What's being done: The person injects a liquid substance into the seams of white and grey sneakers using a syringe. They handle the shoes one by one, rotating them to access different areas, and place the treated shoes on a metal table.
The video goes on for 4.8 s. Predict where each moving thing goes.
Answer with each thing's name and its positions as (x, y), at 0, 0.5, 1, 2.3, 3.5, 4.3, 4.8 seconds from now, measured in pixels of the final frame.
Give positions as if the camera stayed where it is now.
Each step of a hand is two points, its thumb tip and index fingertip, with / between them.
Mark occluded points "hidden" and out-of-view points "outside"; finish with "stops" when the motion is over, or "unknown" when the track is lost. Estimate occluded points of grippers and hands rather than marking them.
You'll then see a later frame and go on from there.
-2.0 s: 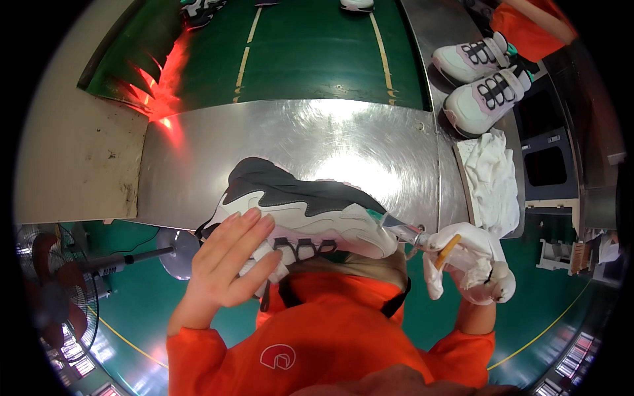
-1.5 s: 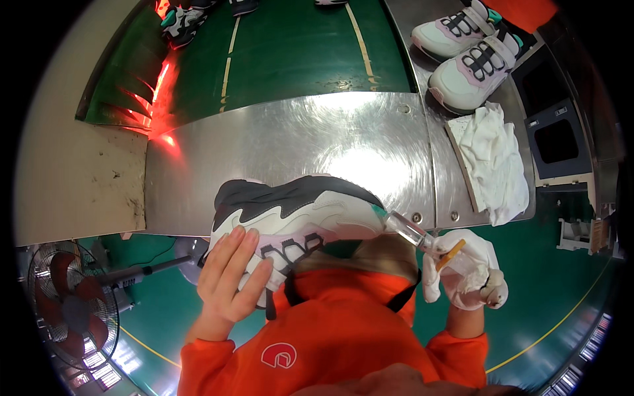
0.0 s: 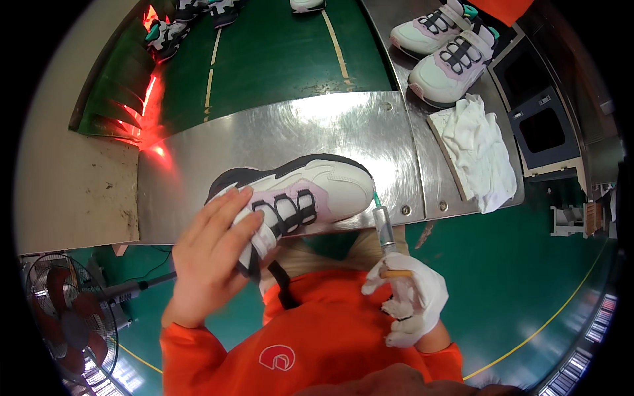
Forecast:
syringe with green tip: (385, 231) (365, 216) (367, 218) (303, 136) (433, 131) (455, 169) (452, 147)
white and grey sneaker: (292, 201) (297, 174) (281, 178) (255, 168) (261, 163) outside outside
left hand: (262, 247)/(254, 217) (254, 207)/(255, 149) (352, 170)/(355, 158) (188, 114)/(212, 108) (215, 116)/(223, 108) (325, 10)/(324, 14) (429, 43)/(403, 20)
right hand: (373, 336)/(382, 257) (355, 302)/(356, 249) (364, 301)/(362, 245) (417, 190)/(328, 146) (436, 211)/(438, 148) (416, 198)/(426, 177) (405, 190)/(441, 158)

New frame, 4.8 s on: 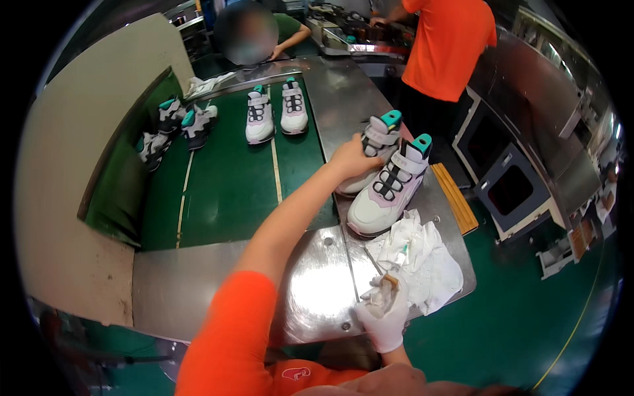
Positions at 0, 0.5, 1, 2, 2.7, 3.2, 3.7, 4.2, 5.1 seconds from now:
syringe with green tip: (396, 265) (383, 281) (412, 295) (271, 299) (279, 299) (299, 302) (321, 311) (339, 322) (343, 339)
white and grey sneaker: (369, 150) (251, 300) (234, 324) (220, 316) (220, 312) (228, 315) (239, 316) (254, 328) (258, 330)
left hand: (380, 164)/(359, 141) (281, 331)/(247, 292) (242, 337)/(240, 319) (228, 344)/(233, 337) (227, 342)/(233, 334) (229, 345)/(232, 334) (230, 347)/(227, 333) (251, 368)/(229, 349) (253, 368)/(233, 353)
right hand: (353, 308)/(387, 277) (358, 310)/(379, 279) (408, 330)/(411, 296) (326, 326)/(295, 306) (359, 321)/(301, 297) (369, 321)/(332, 297) (394, 338)/(347, 310) (419, 352)/(357, 325) (400, 385)/(352, 342)

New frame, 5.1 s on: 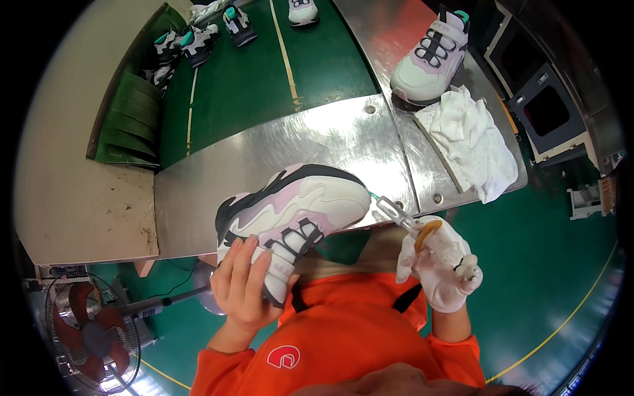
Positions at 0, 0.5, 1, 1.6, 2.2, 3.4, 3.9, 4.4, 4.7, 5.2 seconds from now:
syringe with green tip: (399, 216) (389, 219) (369, 214) (369, 213) (271, 140) outside hidden (546, 10) (500, 45) hidden
white and grey sneaker: (292, 216) (291, 210) (292, 181) (283, 186) (267, 199) (325, 202) (377, 245) (399, 228) (390, 217) (387, 190)
left hand: (289, 272)/(262, 252) (283, 262)/(256, 235) (265, 204)/(242, 170) (345, 172)/(349, 159) (210, 148)/(227, 103) (345, 159)/(325, 91) (443, 181)/(422, 135) (467, 200)/(470, 139) (458, 184)/(456, 117) (445, 154)/(437, 93)
right hand: (474, 277)/(409, 224) (418, 312)/(397, 233) (369, 298)/(366, 243) (375, 297)/(365, 243) (424, 285)/(313, 172) (425, 32)/outside (430, 49)/outside (522, 127)/(531, 28) (506, 190)/(470, 109) (517, 127)/(504, 45)

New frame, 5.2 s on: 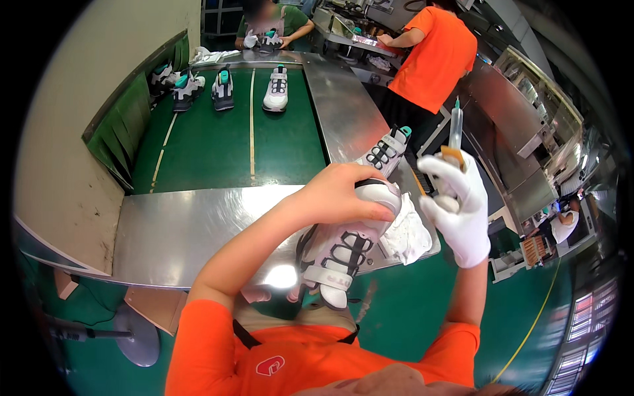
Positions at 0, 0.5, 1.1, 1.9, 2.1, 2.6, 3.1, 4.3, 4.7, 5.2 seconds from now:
syringe with green tip: (456, 132) (416, 87) (385, 196) (279, 52) (384, 81) (386, 222) (385, 221) (349, 178) (382, 229) (380, 227)
white and grey sneaker: (347, 243) (326, 231) (269, 215) (303, 231) (287, 218) (260, 223) (262, 218) (271, 214) (281, 105) (287, 95)
left hand: (385, 220)/(382, 187) (345, 202)/(347, 171) (255, 181)/(262, 148) (311, 207)/(326, 172) (285, 183)/(298, 153) (223, 174)/(236, 164) (229, 171)/(241, 161) (240, 157)/(245, 155) (247, 113)/(252, 122) (318, 127)/(313, 134)
right hand: (425, 203)/(424, 165) (367, 129)/(387, 87) (368, 230)/(390, 187) (305, 86)/(280, 55) (396, 139)/(390, 85) (362, 254)/(382, 224) (362, 252)/(385, 222) (341, 217)/(351, 176) (355, 266)/(376, 238) (354, 265)/(375, 237)

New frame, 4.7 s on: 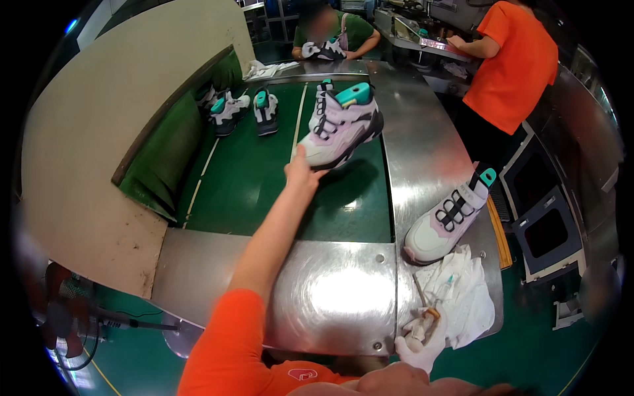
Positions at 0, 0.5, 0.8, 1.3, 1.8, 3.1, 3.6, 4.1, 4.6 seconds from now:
syringe with green tip: (440, 300) (438, 298) (439, 291) (440, 295) (449, 300) (307, 319) (314, 317) (326, 316) (343, 324)
white and grey sneaker: (447, 219) (447, 219) (449, 221) (297, 296) (275, 335) (245, 326) (244, 324) (249, 324) (261, 325)
left hand: (298, 142)/(307, 149) (383, 158)/(379, 163) (456, 229)/(446, 183) (330, 312)/(281, 267) (303, 299)/(304, 255) (255, 353)/(256, 352) (257, 353)/(258, 350) (254, 351)/(258, 350) (252, 348)/(258, 346)
right hand: (397, 339)/(432, 308) (395, 339)/(430, 308) (405, 327)/(434, 295) (411, 322)/(433, 293) (421, 333)/(444, 301) (381, 369)/(351, 352) (390, 364)/(344, 325) (387, 356)/(361, 311) (409, 366)/(375, 319)

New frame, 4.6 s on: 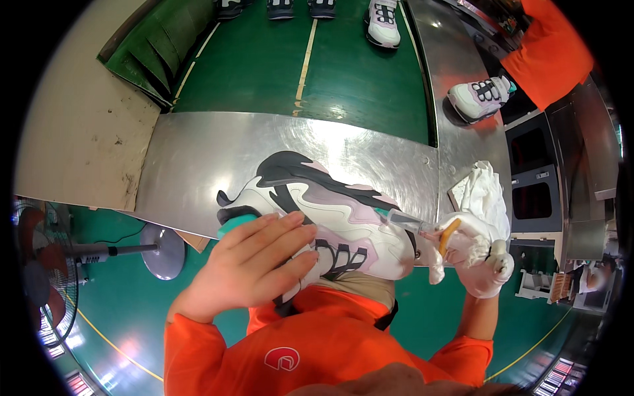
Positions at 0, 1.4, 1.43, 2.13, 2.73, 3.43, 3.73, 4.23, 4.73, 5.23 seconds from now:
syringe with green tip: (411, 223) (430, 265) (430, 267) (424, 276) (394, 255) (392, 255) (439, 257) (370, 125) (349, 128) (359, 140)
white and grey sneaker: (317, 223) (337, 242) (337, 243) (347, 233) (363, 207) (334, 200) (334, 203) (312, 195) (294, 173) (299, 178)
left hand: (292, 259)/(306, 255) (307, 290)/(304, 281) (307, 291)/(304, 281) (307, 282)/(313, 264) (328, 227)/(327, 175) (403, 217)/(395, 191) (423, 221)/(419, 196) (279, 113)/(304, 74) (248, 92)/(271, 78) (252, 94)/(273, 82)
right hand: (497, 270)/(437, 222) (475, 326)/(432, 271) (473, 328)/(432, 273) (421, 353)/(422, 287) (363, 325)/(385, 280) (363, 320)/(382, 275) (436, 327)/(441, 268) (497, 271)/(400, 141) (445, 211)/(373, 138) (461, 206)/(389, 155)

